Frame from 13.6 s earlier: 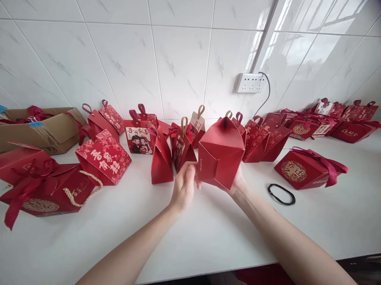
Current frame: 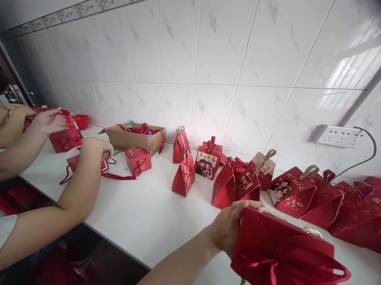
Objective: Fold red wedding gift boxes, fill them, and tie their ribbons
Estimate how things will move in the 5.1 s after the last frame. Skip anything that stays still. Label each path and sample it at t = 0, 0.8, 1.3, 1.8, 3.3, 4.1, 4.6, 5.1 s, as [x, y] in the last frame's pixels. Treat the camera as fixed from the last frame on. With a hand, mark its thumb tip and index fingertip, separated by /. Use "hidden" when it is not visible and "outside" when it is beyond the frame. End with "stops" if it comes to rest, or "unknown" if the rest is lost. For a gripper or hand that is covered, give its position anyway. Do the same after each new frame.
red gift box with bow and gold rope handle: [280, 249] [257, 215] [249, 204] [250, 204] [257, 207] [253, 204] [252, 205] [268, 202]

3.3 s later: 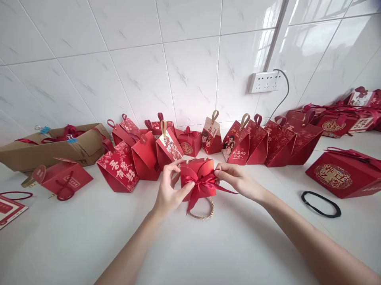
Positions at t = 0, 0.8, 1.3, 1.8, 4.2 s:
red gift box with bow and gold rope handle: [198, 179] [195, 176] [196, 178] [207, 169] hidden
left hand: [192, 182]/[179, 173] [181, 169]/[180, 177] [181, 168]/[177, 178] [187, 183]/[188, 159] [213, 200]/[215, 188]
right hand: [213, 170]/[216, 181] [216, 170]/[221, 179] [215, 189]/[208, 154] [218, 165]/[206, 159] unknown

